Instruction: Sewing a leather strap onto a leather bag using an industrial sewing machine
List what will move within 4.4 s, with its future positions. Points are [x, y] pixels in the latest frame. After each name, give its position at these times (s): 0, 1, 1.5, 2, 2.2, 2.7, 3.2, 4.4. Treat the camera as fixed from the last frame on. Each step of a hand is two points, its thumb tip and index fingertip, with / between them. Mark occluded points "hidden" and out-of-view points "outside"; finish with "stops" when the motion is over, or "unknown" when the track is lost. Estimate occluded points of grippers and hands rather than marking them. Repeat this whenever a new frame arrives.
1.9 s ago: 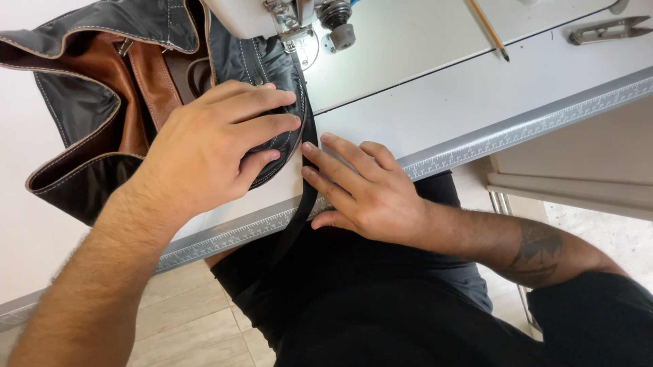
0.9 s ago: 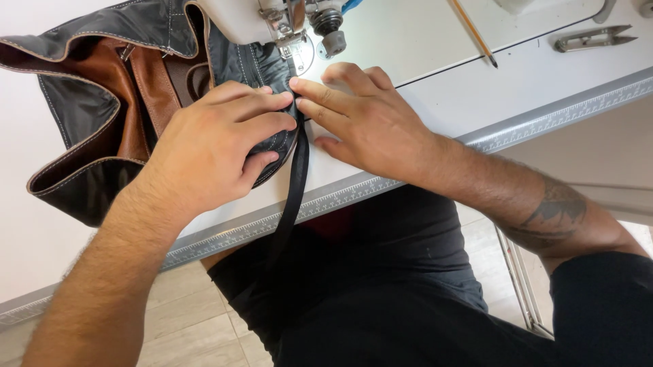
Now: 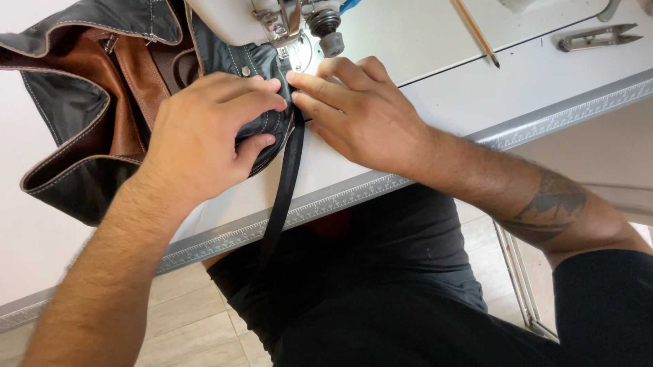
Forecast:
long black strap: [287, 183] [305, 189] [302, 190] [293, 192] [291, 193] [299, 193] [298, 190] [279, 187]
left hand: [268, 138]/[279, 104] [275, 126]/[271, 101] [275, 128]/[273, 106] [277, 131]/[272, 108] [277, 131]/[272, 109] [277, 130]/[271, 109] [277, 129]/[273, 110] [273, 121]/[270, 99]
right hand: [313, 111]/[300, 95] [311, 212]/[305, 197] [312, 207]/[309, 184] [324, 126]/[298, 104] [321, 128]/[299, 107] [310, 147]/[310, 142] [316, 132]/[299, 103] [317, 128]/[294, 95]

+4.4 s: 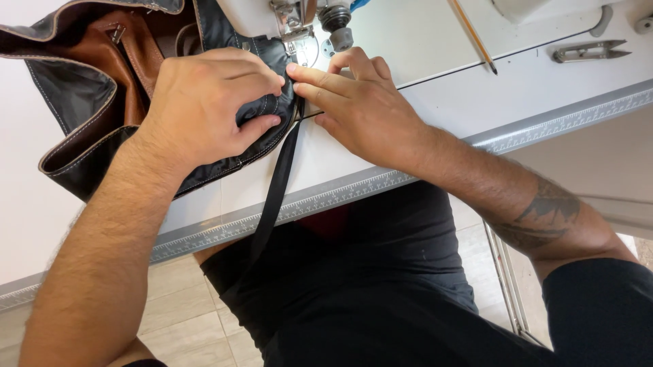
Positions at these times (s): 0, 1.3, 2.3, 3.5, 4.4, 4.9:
black and brown leather bag: [155, 87] [163, 96] [163, 92] [170, 96] [165, 90] [173, 111]
long black strap: [280, 178] [312, 175] [309, 175] [284, 180] [274, 177] [279, 176]
left hand: [278, 113]/[276, 90] [280, 106]/[283, 81] [282, 105]/[288, 90] [279, 105]/[287, 87] [274, 92]/[282, 72] [277, 100]/[280, 73]
right hand: [320, 122]/[299, 89] [315, 177]/[309, 155] [331, 113]/[309, 94] [332, 107]/[306, 99] [338, 112]/[300, 87] [318, 118]/[304, 113]

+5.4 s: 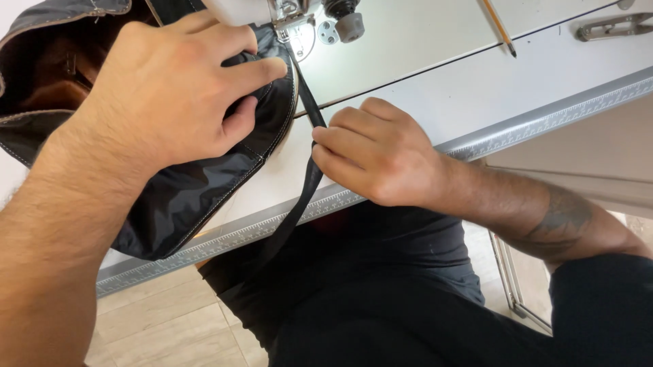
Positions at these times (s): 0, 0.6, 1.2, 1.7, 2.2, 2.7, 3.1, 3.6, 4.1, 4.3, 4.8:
long black strap: [313, 173] [311, 178] [301, 179] [295, 177] [290, 182] [288, 181] [284, 180] [277, 180] [274, 183] [290, 178] [307, 182]
left hand: [249, 88]/[270, 70] [266, 90]/[266, 72] [268, 91]/[269, 75] [271, 90]/[271, 74] [270, 93]/[268, 71] [269, 90]/[270, 70] [267, 83]/[265, 64] [266, 75]/[263, 57] [265, 68]/[267, 48] [267, 71]/[263, 52] [269, 70]/[267, 49]
right hand: [316, 138]/[324, 149] [312, 186]/[316, 184] [309, 209]/[312, 189] [316, 87]/[299, 74] [318, 83]/[302, 79] [321, 85]/[299, 77] [322, 80]/[294, 69] [330, 73]/[293, 65] [321, 83]/[293, 84] [325, 106]/[319, 124] [309, 182]/[313, 177]

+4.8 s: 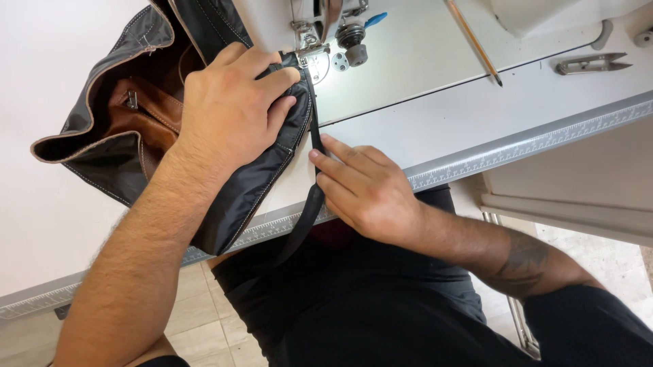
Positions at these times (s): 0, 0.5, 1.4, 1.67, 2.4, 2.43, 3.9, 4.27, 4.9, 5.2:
long black strap: [318, 186] [312, 188] [312, 189] [321, 188] [304, 192] [304, 192] [303, 191] [297, 188] [317, 182] [319, 183]
left hand: [291, 95]/[291, 79] [290, 93]/[291, 76] [289, 92]/[287, 81] [288, 91]/[288, 79] [288, 91]/[288, 78] [288, 91]/[288, 80] [290, 85]/[286, 73] [287, 88]/[280, 68] [281, 90]/[282, 63] [283, 91]/[282, 62]
right hand: [320, 184]/[323, 182] [317, 209]/[307, 194] [341, 110]/[315, 105] [323, 161]/[315, 158] [319, 169]/[308, 162] [319, 170]/[307, 163] [329, 121]/[313, 90] [333, 115]/[313, 93] [325, 179]/[326, 160] [311, 223]/[319, 180]

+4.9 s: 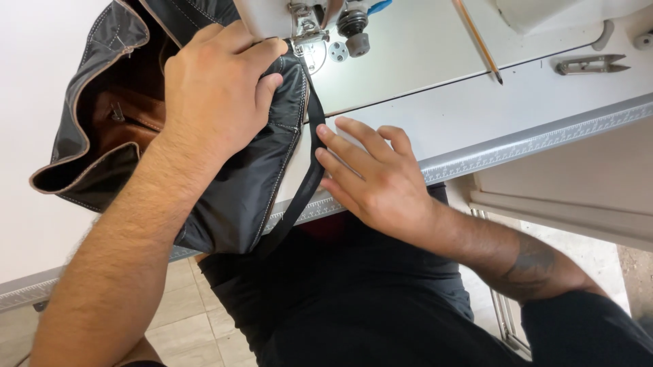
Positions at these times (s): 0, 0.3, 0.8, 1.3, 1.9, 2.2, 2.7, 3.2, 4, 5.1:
black and brown leather bag: [182, 122] [182, 124] [184, 123] [184, 121] [187, 117] [187, 112] [201, 126] [203, 123] [204, 116] [200, 124]
long black strap: [312, 178] [315, 180] [307, 179] [305, 183] [303, 184] [296, 180] [324, 179] [322, 178] [313, 181] [307, 188]
left hand: [276, 79]/[277, 50] [278, 80]/[277, 49] [305, 113]/[275, 50] [305, 110]/[273, 53] [299, 106]/[271, 50] [299, 99]/[266, 50] [289, 113]/[268, 39] [311, 145]/[304, 134] [283, 147]/[303, 127] [283, 154]/[285, 128]
right hand: [321, 175]/[322, 155] [305, 221]/[314, 176] [301, 227]/[306, 177] [330, 129]/[308, 99] [325, 130]/[310, 94] [322, 128]/[305, 88] [344, 136]/[325, 132] [328, 217]/[325, 199] [319, 232]/[315, 203] [335, 140]/[312, 108]

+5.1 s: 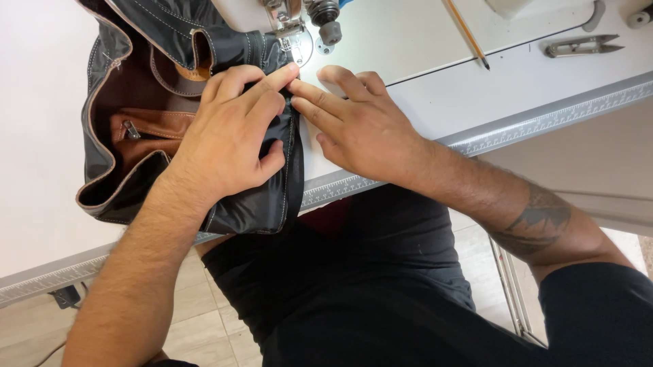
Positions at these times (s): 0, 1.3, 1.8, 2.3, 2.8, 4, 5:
long black strap: [296, 175] [305, 173] [307, 170] [313, 168] [313, 166] [316, 164] [314, 169]
left hand: [272, 144]/[272, 118] [286, 130]/[278, 88] [285, 119]/[270, 98] [286, 116]/[269, 104] [277, 161]/[288, 132] [319, 176]/[295, 102] [324, 175]/[291, 106]
right hand: [323, 129]/[298, 99] [315, 126]/[298, 87] [312, 119]/[297, 83] [321, 111]/[299, 90] [318, 202]/[314, 177] [336, 186]/[327, 168] [339, 116]/[304, 99]

